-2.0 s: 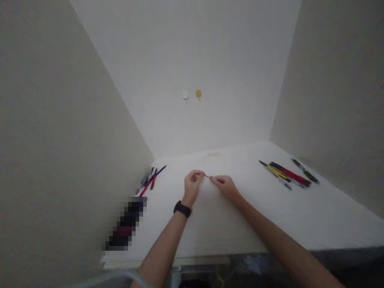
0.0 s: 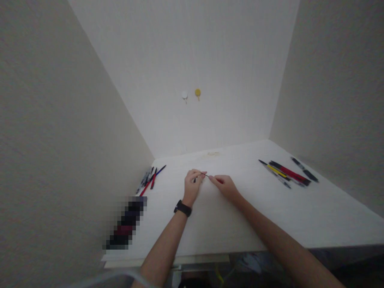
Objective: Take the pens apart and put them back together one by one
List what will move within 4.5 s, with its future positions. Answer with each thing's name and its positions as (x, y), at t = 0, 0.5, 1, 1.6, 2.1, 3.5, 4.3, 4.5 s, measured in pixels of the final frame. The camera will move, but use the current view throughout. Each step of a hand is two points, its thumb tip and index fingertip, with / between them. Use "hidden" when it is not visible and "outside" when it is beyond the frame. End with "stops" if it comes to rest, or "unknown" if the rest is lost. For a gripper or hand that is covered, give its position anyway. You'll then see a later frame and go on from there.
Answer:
red pen barrel: (219, 181) (215, 182) (214, 182) (212, 187) (212, 182) (203, 174) (197, 172) (198, 172)
left hand: (204, 174)/(207, 175) (191, 170)/(194, 174) (189, 170)/(190, 167) (188, 170)/(190, 168) (190, 170)/(193, 169) (200, 172)/(201, 171) (190, 168)/(192, 174) (192, 168)/(193, 173)
right hand: (210, 177)/(219, 185) (206, 180)/(215, 189) (212, 183)/(215, 187) (210, 188)/(214, 189) (208, 182)/(213, 184) (212, 180)/(209, 176) (217, 176)/(218, 178) (216, 178)/(218, 179)

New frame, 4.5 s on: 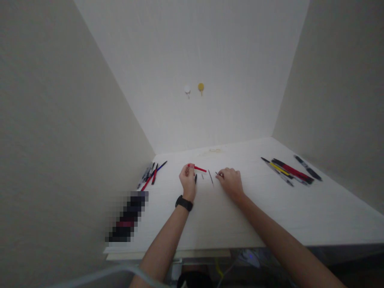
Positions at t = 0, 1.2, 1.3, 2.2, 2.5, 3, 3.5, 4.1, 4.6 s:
red pen barrel: (199, 169) (209, 168) (214, 170) (217, 169) (218, 168) (219, 168) (219, 168) (225, 168) (226, 172)
left hand: (193, 164)/(194, 170) (206, 169)/(203, 169) (210, 172)/(208, 171) (212, 175)/(213, 173) (212, 175)/(213, 174) (212, 175)/(213, 176) (212, 174)/(214, 176) (203, 170)/(205, 174) (202, 169)/(204, 175)
right hand: (217, 175)/(219, 176) (216, 170)/(213, 166) (217, 169)/(214, 167) (217, 167)/(219, 171) (219, 165)/(221, 170) (220, 164)/(221, 170) (221, 163)/(221, 169) (227, 169)/(225, 168) (227, 174)/(230, 175)

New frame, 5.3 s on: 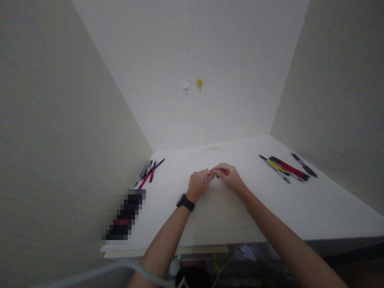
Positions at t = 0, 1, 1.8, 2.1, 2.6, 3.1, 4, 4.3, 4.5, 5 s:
left hand: (213, 175)/(215, 178) (191, 171)/(190, 173) (185, 171)/(187, 172) (183, 169)/(182, 171) (189, 172)/(186, 174) (190, 171)/(186, 174) (179, 171)/(176, 178) stops
right hand: (213, 171)/(212, 172) (236, 169)/(232, 167) (233, 170)/(232, 169) (242, 165)/(244, 169) (233, 169)/(236, 171) (232, 170)/(235, 170) (243, 167)/(246, 172) stops

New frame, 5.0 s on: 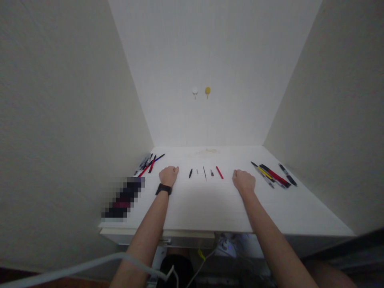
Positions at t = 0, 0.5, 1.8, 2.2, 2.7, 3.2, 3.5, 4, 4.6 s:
left hand: (178, 167)/(175, 173) (178, 165)/(176, 171) (198, 167)/(199, 168) (202, 167)/(203, 169) (204, 170)/(205, 171) stops
right hand: (235, 171)/(238, 176) (231, 169)/(233, 171) (226, 166)/(224, 166) (214, 172)/(210, 170) (214, 171)/(211, 172) stops

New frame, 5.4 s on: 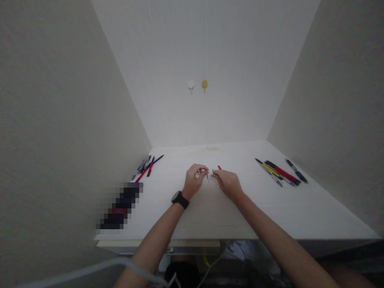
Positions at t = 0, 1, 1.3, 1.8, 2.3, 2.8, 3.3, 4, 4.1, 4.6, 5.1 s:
red pen barrel: (220, 169) (220, 169) (221, 169) (222, 168) (218, 166) (212, 172) (211, 172) (218, 166) (219, 166) stops
thin ink refill: (207, 175) (207, 175) (207, 175) (207, 175) (207, 175) (207, 175) (207, 175) (205, 170) (205, 170) (207, 172) (202, 164)
left hand: (208, 171)/(208, 171) (211, 170)/(208, 168) (206, 167)/(203, 165) (201, 165)/(200, 163) (204, 165)/(201, 164) (202, 165)/(200, 166) (204, 167)/(204, 167) (211, 177)/(208, 177) (210, 178)/(207, 178) (198, 176)/(202, 175) (200, 168)/(202, 167)
right hand: (213, 175)/(213, 176) (214, 176)/(212, 177) (219, 169)/(219, 171) (226, 170)/(222, 170) (218, 170)/(218, 168) (214, 174)/(211, 173) (213, 174)/(211, 174) (220, 169)/(218, 168) (221, 169)/(218, 167) (221, 168)/(219, 166) (222, 167)/(221, 165)

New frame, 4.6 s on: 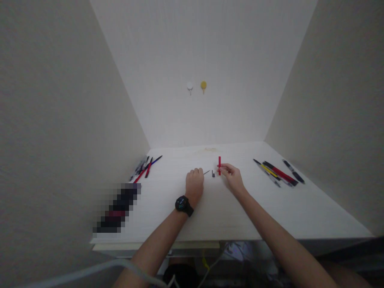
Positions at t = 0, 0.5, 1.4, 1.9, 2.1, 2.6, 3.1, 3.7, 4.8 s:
red pen barrel: (220, 166) (220, 164) (214, 170) (212, 171) (211, 171) (211, 173) (211, 173) (211, 172) (215, 168)
thin ink refill: (206, 173) (201, 164) (192, 162) (194, 163) (198, 165) (202, 167) (204, 168) (205, 167) (207, 159)
left hand: (197, 176)/(201, 176) (199, 169)/(201, 168) (194, 163)/(192, 162) (197, 163)/(195, 163) (201, 165)/(200, 165) (198, 165)/(204, 166) (200, 166)/(206, 166) (204, 167)/(209, 167) (197, 173)/(194, 170)
right hand: (220, 169)/(218, 167) (221, 168)/(220, 166) (216, 173)/(214, 172) (215, 174)/(212, 173) (215, 174)/(212, 173) (214, 175)/(211, 174) (215, 175)/(212, 175) (215, 174)/(213, 174) (218, 171)/(216, 171)

